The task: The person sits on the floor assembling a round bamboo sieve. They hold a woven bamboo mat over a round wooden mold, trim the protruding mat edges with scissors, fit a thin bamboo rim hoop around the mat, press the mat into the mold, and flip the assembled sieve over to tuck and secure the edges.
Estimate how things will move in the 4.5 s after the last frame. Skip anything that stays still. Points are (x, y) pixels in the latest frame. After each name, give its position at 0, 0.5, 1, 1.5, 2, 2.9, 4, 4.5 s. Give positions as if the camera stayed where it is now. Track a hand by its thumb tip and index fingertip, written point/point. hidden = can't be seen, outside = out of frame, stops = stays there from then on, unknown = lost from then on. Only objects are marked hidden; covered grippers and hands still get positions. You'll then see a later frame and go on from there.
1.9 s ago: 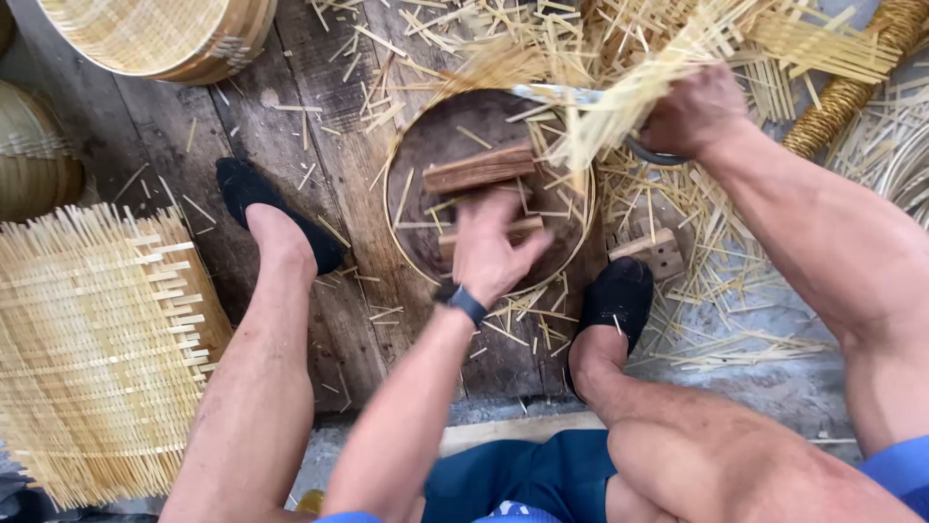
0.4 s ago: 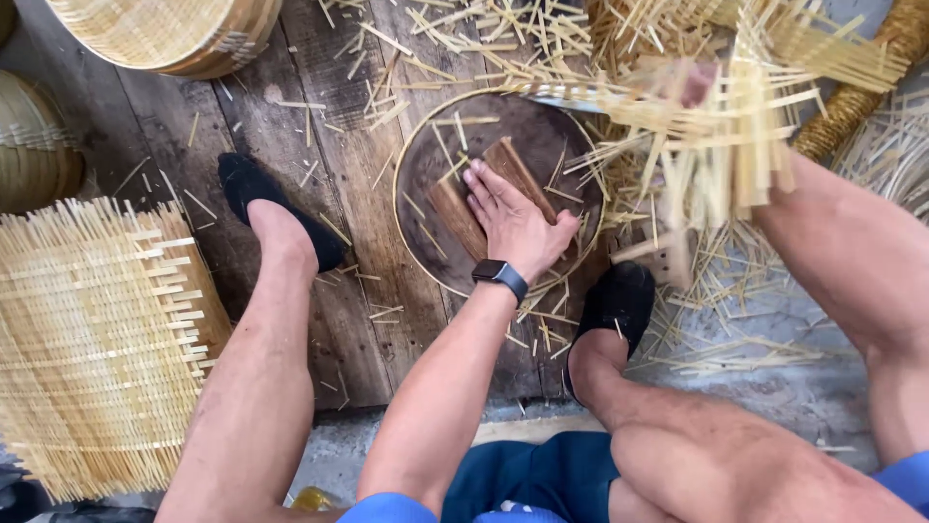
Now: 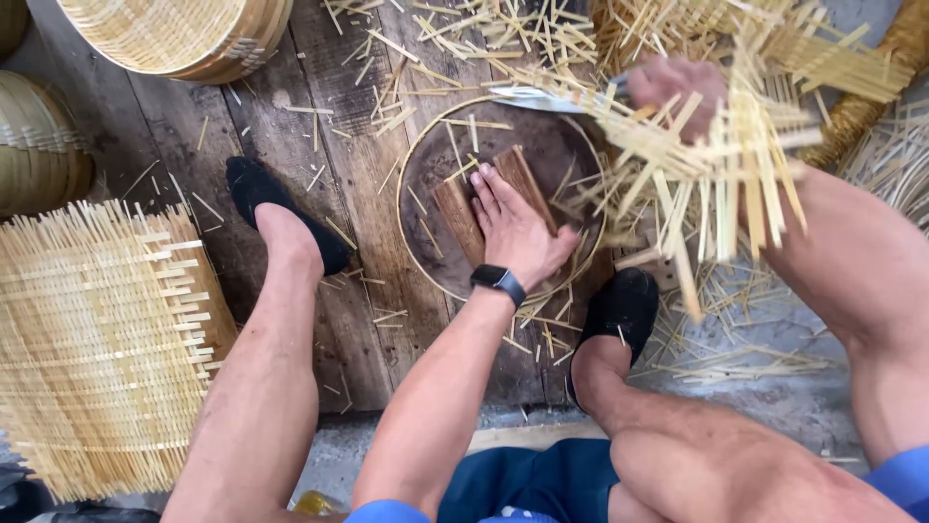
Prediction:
metal scissors: (598, 96) (708, 62) (829, 25) (714, 86) (723, 102) stops
round wooden mold with two handles: (501, 200) (507, 196) (502, 202) (508, 195) (508, 195) (514, 215) (524, 173) (520, 182)
round woven bamboo sieve: (501, 203) (508, 199) (505, 204) (508, 192) (505, 197) (515, 215) (524, 174) (519, 183)
woven bamboo edge offcut: (711, 153) (720, 68) (747, 11) hidden hidden hidden hidden hidden
left hand: (566, 230)/(481, 169) (570, 239)/(498, 168) (563, 239)/(492, 168) (542, 100)/(536, 78) (565, 108)/(550, 98) (434, 177)/(424, 172) (528, 269)/(522, 279) (456, 246)/(451, 257)
right hand: (624, 99)/(649, 90) (845, 129)/(833, 115) (759, 107)/(744, 112) (705, 140)/(749, 111) (598, 180)/(609, 181) (619, 225)/(627, 213) (624, 191)/(639, 185) (488, 220)/(522, 181)

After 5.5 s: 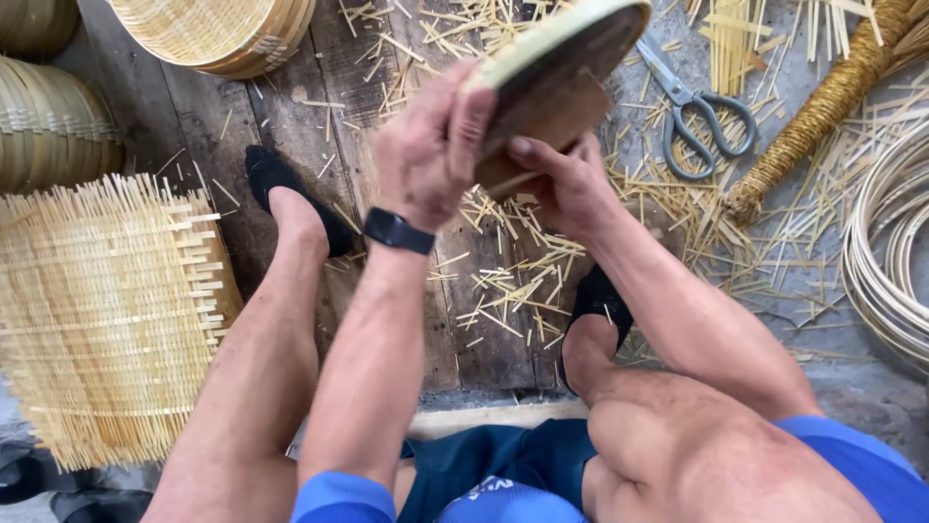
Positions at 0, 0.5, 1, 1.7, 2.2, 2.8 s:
round wooden mold with two handles: (552, 90) (583, 195) (601, 192) (558, 221) (544, 178) (544, 171)
round woven bamboo sieve: (544, 44) (392, 102) (483, 144) (495, 81) outside (191, 32)
left hand: (476, 102)/(475, 62) (236, 57)/(263, 128) (362, 91)/(388, 109) (455, 211)/(470, 188) (217, 62)/(224, 32) (239, 173)/(187, 118)
right hand: (521, 146)/(514, 111) (601, 232)/(582, 210) (583, 275)/(571, 274) (596, 254)/(586, 254) (603, 262)/(591, 265) (603, 257)/(594, 259)

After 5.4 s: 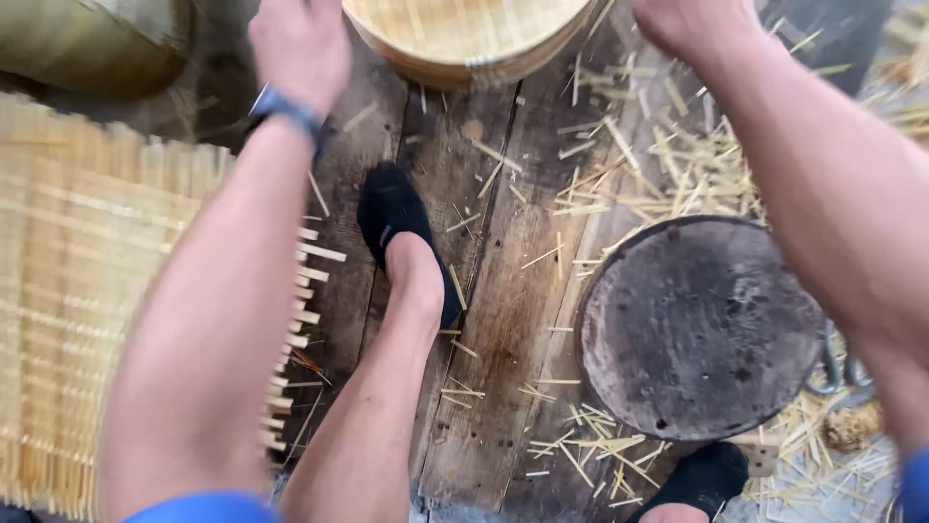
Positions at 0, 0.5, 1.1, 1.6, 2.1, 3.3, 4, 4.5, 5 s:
square woven bamboo mat: (87, 291) (138, 305) (135, 331) (699, 321) (685, 303) (685, 277) (676, 265) (701, 330) (699, 342)
left hand: outside (296, 365)/(242, 327) outside (680, 491)/(681, 462) (596, 324)/(579, 294) (651, 422)/(697, 349) (653, 420)/(691, 339) (741, 451)/(717, 346) (920, 486)/outside
right hand: outside/(673, 13) (835, 490)/(833, 464) (793, 499)/(779, 476) (814, 395)/(801, 381) (804, 400)/(797, 383) (791, 381)/(854, 362) unknown

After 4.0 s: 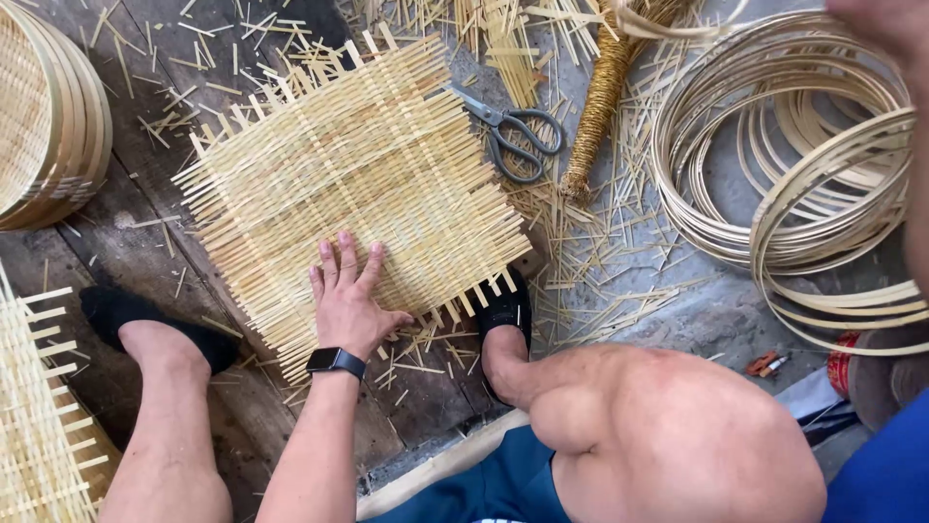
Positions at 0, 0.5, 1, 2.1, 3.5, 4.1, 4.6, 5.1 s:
square woven bamboo mat: (353, 196) (361, 235) (369, 242) (369, 242) (369, 242) (362, 239) (382, 228) (368, 237)
thin bamboo rim hoop: hidden hidden (441, 236) (366, 237) (380, 224) (374, 233) (393, 224) (382, 234)
left hand: (410, 320)/(378, 243) (414, 301)/(360, 238) (192, 270)/(251, 256) (276, 274)/(258, 259) (290, 259)/(281, 256) (286, 230)/(269, 225) (322, 141)/(318, 153) (331, 135)/(338, 130)

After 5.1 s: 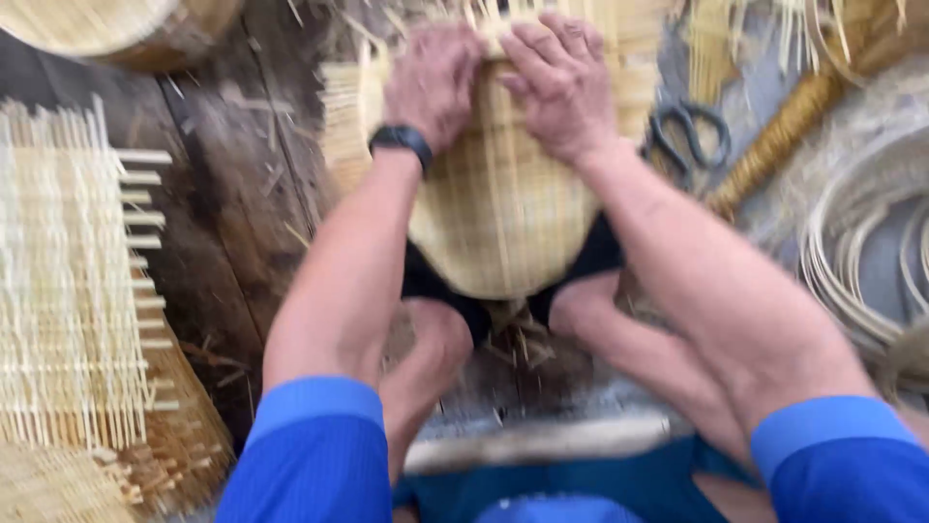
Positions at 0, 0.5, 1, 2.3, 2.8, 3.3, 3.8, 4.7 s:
round wooden mold with two handles: hidden hidden hidden hidden hidden hidden (492, 155) (507, 184)
thin bamboo rim hoop: (504, 174) (498, 171) (504, 183) (496, 192) (493, 183) (485, 184) hidden hidden
left hand: (474, 46)/(476, 43) (484, 17)/(465, 65) (482, 36)/(456, 65) (366, 134)/(388, 156) (378, 197)/(373, 195) (361, 190)/(375, 190) (331, 162)/(362, 147) (494, 208)/(441, 158)
right hand: (513, 81)/(505, 55) (546, 46)/(552, 66) (572, 24)/(558, 48) (391, 113)/(438, 112) (762, 231)/(781, 201) (586, 146)/(595, 163) (640, 102)/(592, 111) (520, 192)/(510, 128)

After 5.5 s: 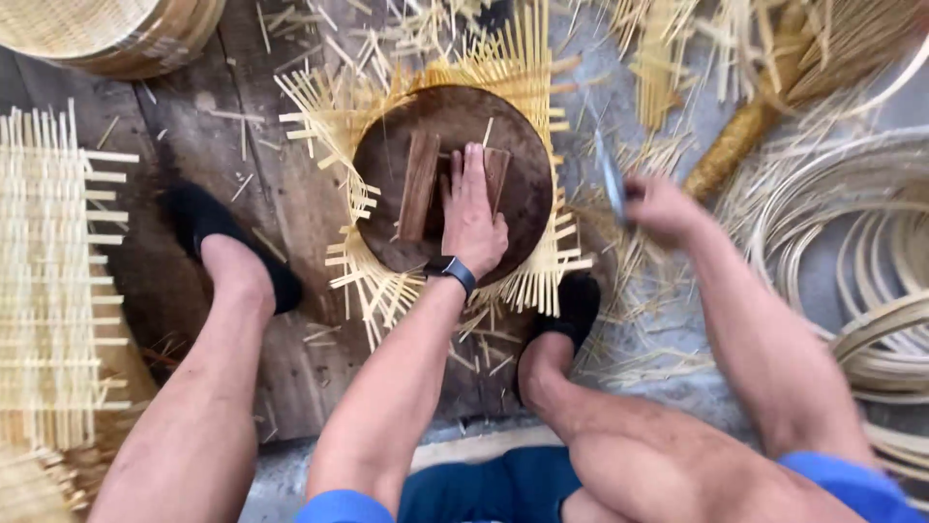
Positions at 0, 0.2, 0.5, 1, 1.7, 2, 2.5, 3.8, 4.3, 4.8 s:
metal scissors: (613, 177) (621, 221) (580, 175) (581, 150) (550, 128) (561, 131) (565, 132) (565, 135) (575, 106) (573, 126)
round wooden mold with two handles: (453, 182) (452, 185) (453, 187) (454, 191) (460, 203) (459, 203) (458, 202) (451, 204) (448, 197) (451, 204)
square woven bamboo mat: (453, 185) (452, 187) (453, 190) (454, 194) (459, 205) (456, 205) (455, 203) (448, 204) (444, 197) (448, 204)
left hand: (496, 214)/(471, 146) (502, 209)/(473, 142) (500, 209)/(474, 141) (493, 221)/(479, 147) (484, 243)/(496, 172) (483, 251)/(507, 188) (471, 258)/(509, 208) (514, 208)/(417, 174) (507, 237)/(432, 166) (509, 239)/(440, 166)
right hand: (620, 217)/(624, 202) (608, 244)/(627, 229) (581, 207)/(613, 193) (606, 166)/(625, 160) (570, 144)/(601, 124) (592, 157)/(615, 139) (608, 126)/(615, 132) (589, 151)/(606, 136) (597, 126)/(624, 129) (599, 141)/(617, 124)

